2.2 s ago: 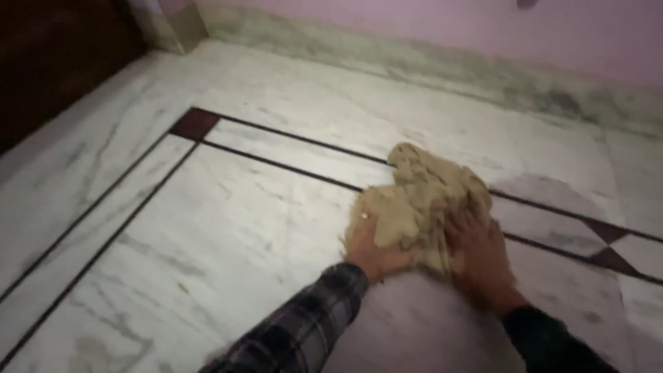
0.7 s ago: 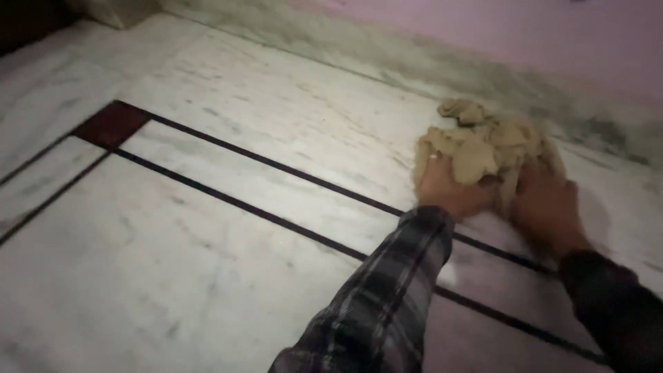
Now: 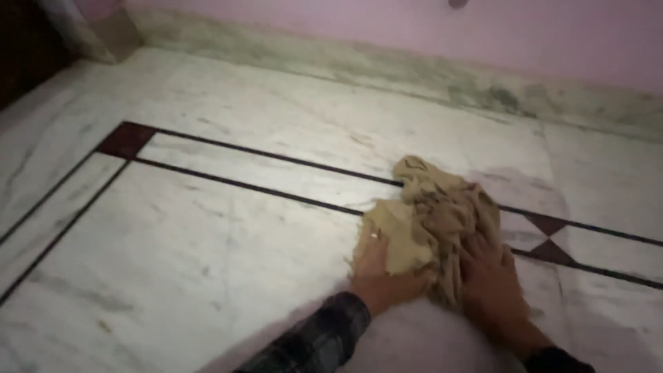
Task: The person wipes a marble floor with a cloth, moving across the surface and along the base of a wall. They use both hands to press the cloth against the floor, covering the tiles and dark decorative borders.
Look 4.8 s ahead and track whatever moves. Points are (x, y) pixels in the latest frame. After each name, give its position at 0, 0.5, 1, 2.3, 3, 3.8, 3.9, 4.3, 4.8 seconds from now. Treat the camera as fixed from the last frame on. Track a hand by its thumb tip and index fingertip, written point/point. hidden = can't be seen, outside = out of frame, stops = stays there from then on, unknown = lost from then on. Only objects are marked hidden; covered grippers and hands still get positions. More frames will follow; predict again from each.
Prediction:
tan cleaning cloth: (435, 228) (464, 169) (459, 125) (511, 199) (528, 132) (568, 201) (577, 214) (584, 207) (591, 154)
left hand: (434, 273)/(410, 241) (472, 192)/(459, 167) (467, 146)/(437, 124) (492, 210)/(492, 201) (537, 148)/(516, 136) (582, 239)/(548, 197) (593, 256)/(559, 216) (593, 236)/(557, 204) (605, 171)/(586, 154)
right hand: (442, 278)/(449, 235) (474, 194)/(480, 165) (487, 152)/(487, 147) (537, 226)/(537, 200) (548, 152)/(548, 143) (575, 244)/(582, 212) (578, 261)/(592, 226) (596, 243)/(604, 213) (617, 186)/(618, 176)

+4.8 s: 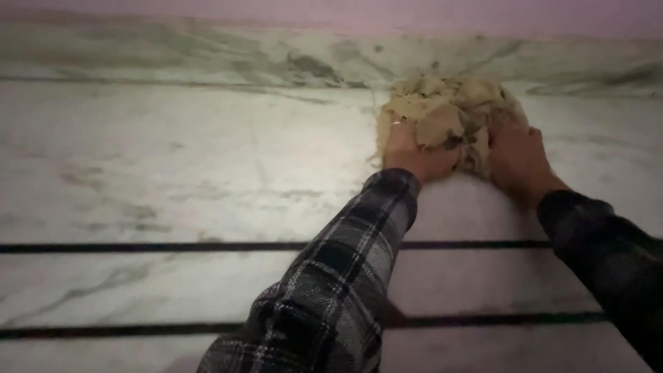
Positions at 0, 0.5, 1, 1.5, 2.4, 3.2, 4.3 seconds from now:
tan cleaning cloth: (452, 121) (449, 128) (490, 258) (500, 250) (497, 279) outside (373, 265)
left hand: (463, 147)/(441, 125) (460, 165)/(430, 133) (511, 347)/(474, 286) (509, 316)/(469, 256) outside/(476, 321) outside (365, 285)/(349, 238)
right hand: (493, 156)/(492, 141) (470, 159)/(483, 132) (492, 318)/(515, 260) (505, 297)/(523, 246) (516, 314)/(512, 269) outside (374, 282)/(380, 239)

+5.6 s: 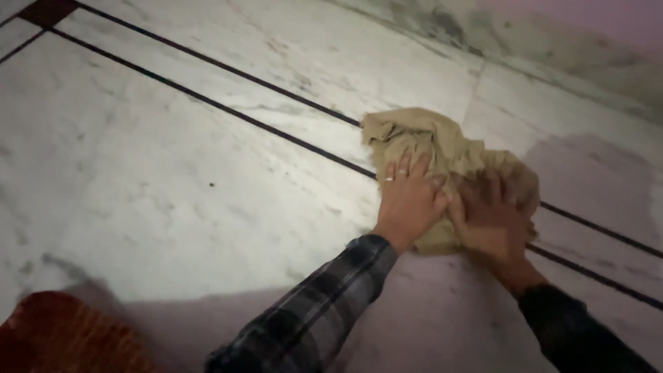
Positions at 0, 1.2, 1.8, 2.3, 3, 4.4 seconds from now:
tan cleaning cloth: (450, 178) (456, 181) (406, 260) (303, 127) (281, 198) (254, 163)
left hand: (445, 197)/(443, 178) (441, 190)/(440, 167) (383, 298)/(381, 259) (279, 139)/(281, 123) (260, 225)/(251, 192) (235, 187)/(234, 167)
right hand: (449, 207)/(459, 177) (452, 200)/(450, 170) (394, 305)/(396, 263) (297, 146)/(295, 119) (286, 234)/(276, 182) (259, 196)/(252, 161)

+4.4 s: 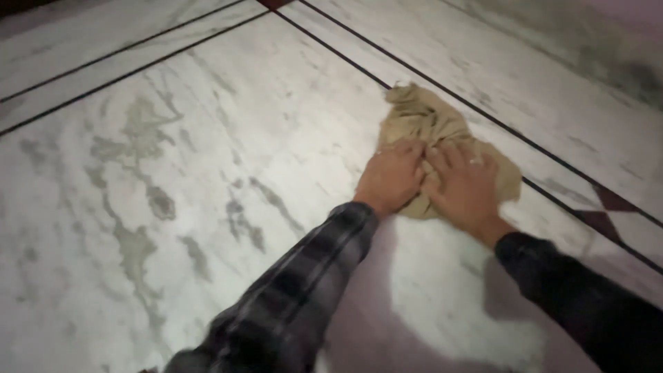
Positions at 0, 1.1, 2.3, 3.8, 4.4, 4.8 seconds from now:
tan cleaning cloth: (440, 152) (432, 113) (371, 125) (260, 160) (333, 270) (444, 287)
left hand: (421, 168)/(421, 152) (411, 119)/(408, 99) (344, 131)/(345, 119) (237, 177)/(230, 160) (339, 329)/(330, 295) (431, 337)/(423, 296)
right hand: (429, 184)/(432, 152) (415, 132)/(414, 106) (358, 144)/(361, 119) (258, 176)/(248, 150) (350, 321)/(333, 276) (440, 322)/(445, 279)

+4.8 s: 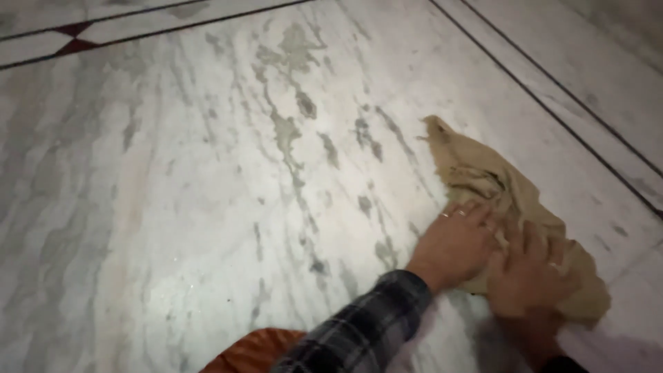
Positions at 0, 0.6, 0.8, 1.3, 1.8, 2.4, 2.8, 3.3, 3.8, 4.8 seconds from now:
tan cleaning cloth: (508, 223) (333, 184) (401, 198) (493, 258) (304, 227) (475, 230) (518, 213) outside outside outside
left hand: (490, 252)/(490, 222) (310, 215)/(308, 185) (391, 240)/(384, 214) (470, 292)/(471, 259) (277, 260)/(273, 228) (469, 261)/(475, 226) (523, 232)/(525, 193) outside outside/(638, 343) outside
right hand: (491, 257)/(506, 223) (317, 228)/(320, 187) (398, 252)/(402, 213) (469, 294)/(486, 253) (296, 274)/(297, 234) (479, 266)/(494, 229) (530, 247)/(542, 218) outside outside/(658, 357) outside

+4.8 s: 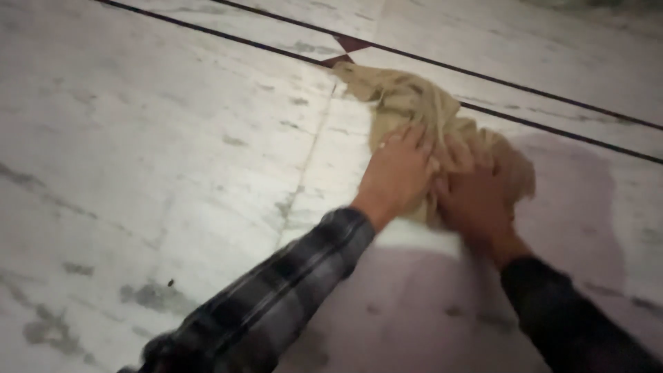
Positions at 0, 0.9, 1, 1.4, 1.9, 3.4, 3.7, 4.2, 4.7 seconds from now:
tan cleaning cloth: (443, 145) (528, 188) (533, 183) (536, 273) (553, 309) (519, 229) (496, 267) (407, 337) (467, 239)
left hand: (434, 169)/(431, 138) (538, 202)/(525, 184) (544, 198)/(529, 188) (524, 315)/(527, 266) (556, 349)/(560, 296) (490, 251)/(494, 211) (462, 308)/(470, 259) outside/(373, 348) (446, 272)/(450, 226)
right hand: (439, 182)/(439, 155) (537, 213)/(536, 184) (541, 207)/(540, 179) (529, 319)/(535, 276) (559, 351)/(567, 312) (502, 263)/(508, 221) (473, 313)/(478, 266) outside/(390, 370) (455, 284)/(462, 244)

